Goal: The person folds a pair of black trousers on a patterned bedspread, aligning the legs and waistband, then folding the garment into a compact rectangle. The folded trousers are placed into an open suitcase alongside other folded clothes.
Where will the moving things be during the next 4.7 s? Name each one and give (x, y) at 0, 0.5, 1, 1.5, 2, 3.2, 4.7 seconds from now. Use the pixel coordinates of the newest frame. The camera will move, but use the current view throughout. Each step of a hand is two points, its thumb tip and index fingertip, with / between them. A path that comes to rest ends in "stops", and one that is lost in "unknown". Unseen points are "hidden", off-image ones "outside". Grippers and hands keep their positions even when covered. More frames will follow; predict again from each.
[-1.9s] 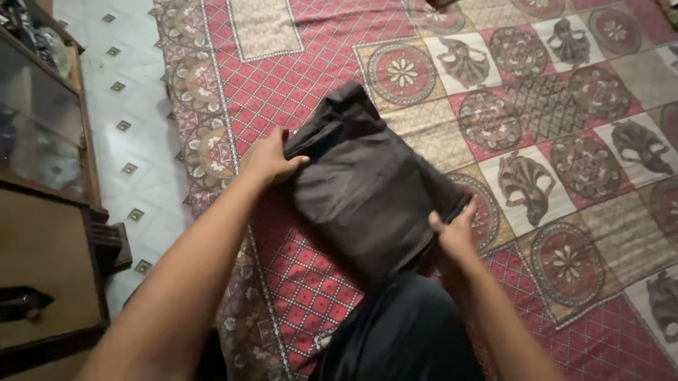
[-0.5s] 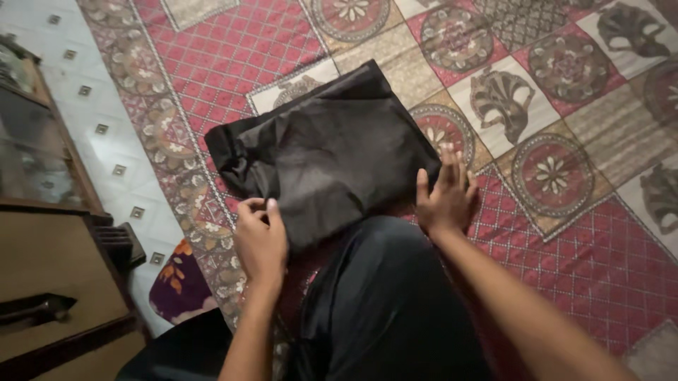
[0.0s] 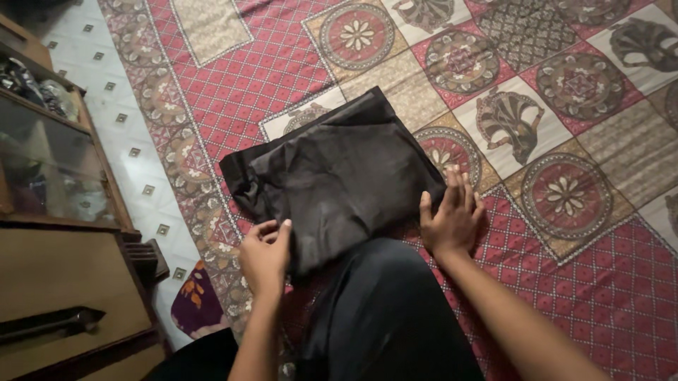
black folded trousers: (337, 180) (338, 180) (330, 180) (328, 181) (323, 183) (346, 203) (343, 193)
left hand: (287, 222)/(274, 224) (283, 221)/(280, 232) (294, 251)/(282, 250) (290, 253)/(284, 262) (286, 245)/(281, 249) (284, 230)/(279, 237) (268, 175)/(264, 182)
right hand: (425, 194)/(452, 168) (425, 190)/(454, 166) (420, 184)/(448, 160) (416, 180)/(443, 155) (406, 188)/(426, 155) (412, 145)/(415, 145) (382, 106)/(389, 113)

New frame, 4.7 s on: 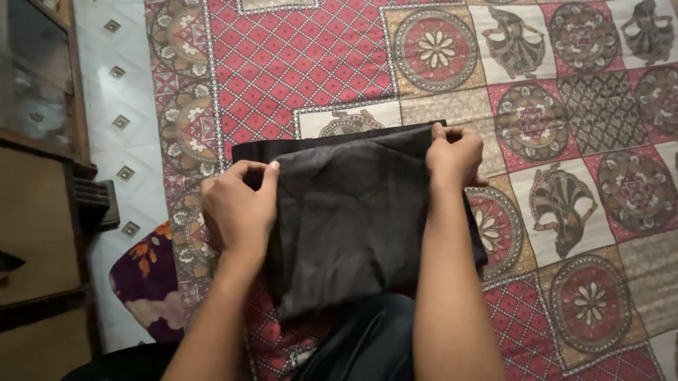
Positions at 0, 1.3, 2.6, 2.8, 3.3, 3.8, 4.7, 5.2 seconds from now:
black folded trousers: (355, 217) (357, 211) (364, 210) (368, 207) (374, 211) (374, 216) (366, 214) (372, 210)
left hand: (273, 165)/(263, 172) (273, 152)/(249, 148) (326, 198)/(297, 157) (371, 196)/(341, 150) (371, 178)/(332, 134) (350, 165)/(331, 137) (297, 149)/(282, 133) (370, 185)/(353, 146)
right hand: (435, 127)/(439, 138) (428, 118)/(447, 123) (452, 109)/(459, 111) (432, 98)/(441, 94) (429, 141)/(463, 122) (433, 143)/(449, 128) (426, 136)/(428, 133) (404, 141)/(411, 122)

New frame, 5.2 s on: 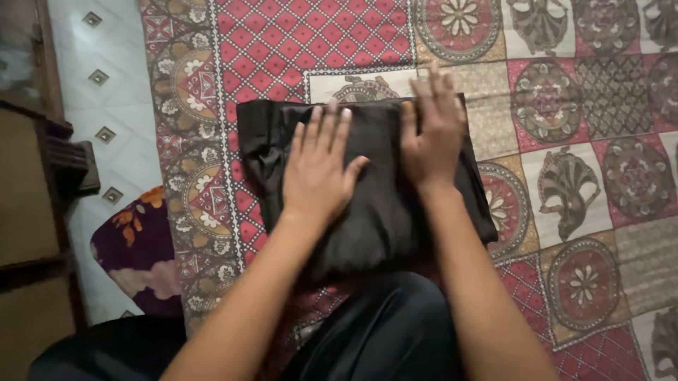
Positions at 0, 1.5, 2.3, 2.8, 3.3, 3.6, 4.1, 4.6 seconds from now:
black folded trousers: (367, 186) (347, 170) (344, 157) (337, 158) (358, 182) stops
left hand: (367, 158)/(347, 110) (237, 190)/(210, 159) (214, 90)/(196, 97) (207, 82)/(180, 81) (268, 105)/(220, 74) (367, 246)/(381, 202) (344, 250)/(331, 198) (366, 245)/(376, 190)
right hand: (407, 105)/(416, 82) (464, 214)/(500, 192) (461, 214)/(502, 199) (458, 217)/(498, 200) (455, 216)/(496, 200) (452, 223)/(503, 202) (420, 235)/(454, 196) (419, 231)/(464, 197)

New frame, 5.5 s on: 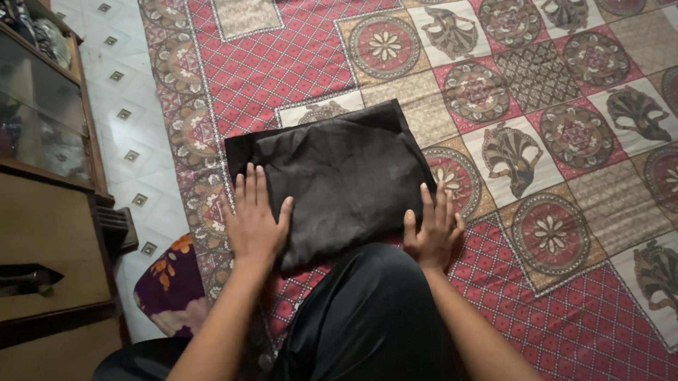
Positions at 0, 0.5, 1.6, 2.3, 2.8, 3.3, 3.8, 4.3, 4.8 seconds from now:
left hand: (288, 197)/(255, 166) (263, 207)/(233, 179) (253, 168)/(251, 176) (312, 208)/(296, 173) (260, 168)/(241, 137) (238, 145)/(221, 143) (235, 147)/(208, 148) (217, 149)/(199, 151) (304, 139)/(290, 127)

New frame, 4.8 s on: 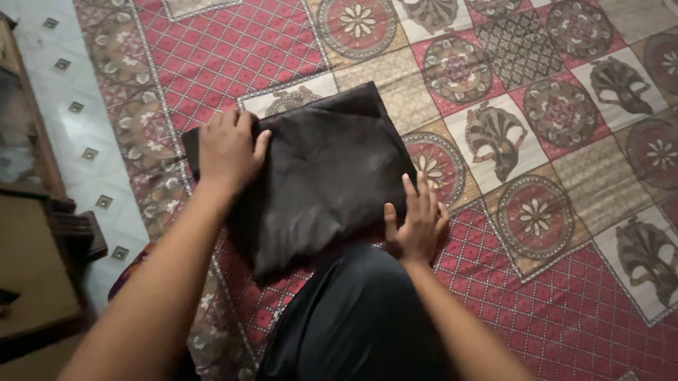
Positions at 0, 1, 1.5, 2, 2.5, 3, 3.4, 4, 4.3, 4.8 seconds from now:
left hand: (269, 134)/(251, 120) (339, 114)/(322, 84) (358, 89)/(348, 84) (290, 104)/(277, 88) (294, 162)/(282, 121) (320, 229)/(315, 187) (271, 257)/(247, 215) (258, 260)/(238, 269) (237, 261)/(243, 266) (239, 267)/(241, 268)
right hand: (387, 203)/(407, 174) (385, 200)/(409, 173) (382, 201)/(408, 173) (380, 198)/(409, 170) (379, 202)/(408, 175) (375, 206)/(407, 177) (385, 201)/(415, 185) (368, 203)/(360, 211) (343, 199)/(329, 213) (346, 206)/(338, 195)

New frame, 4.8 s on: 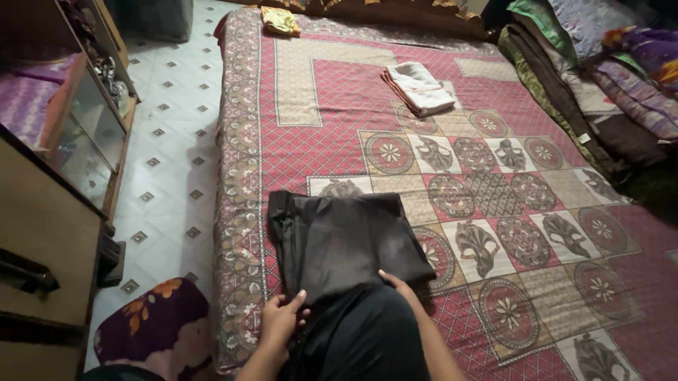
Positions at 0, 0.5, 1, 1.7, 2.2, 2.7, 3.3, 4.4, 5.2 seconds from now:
black folded trousers: (347, 248) (353, 253) (358, 263) (361, 273) (359, 272) stops
left hand: (303, 292)/(297, 296) (295, 257)/(270, 238) (299, 254)/(280, 239) (291, 263)/(273, 254) (301, 235)/(273, 231) (303, 221)/(287, 221) (311, 213)/(297, 224) (286, 217)/(278, 210) (292, 202)/(294, 209)
right hand: (380, 276)/(373, 268) (387, 288)/(390, 277) (393, 301)/(394, 287) (402, 305)/(400, 300) (396, 311)/(395, 302) (391, 307)/(390, 300) (394, 298)/(390, 300) (392, 307)/(391, 300) (396, 312)/(396, 305)

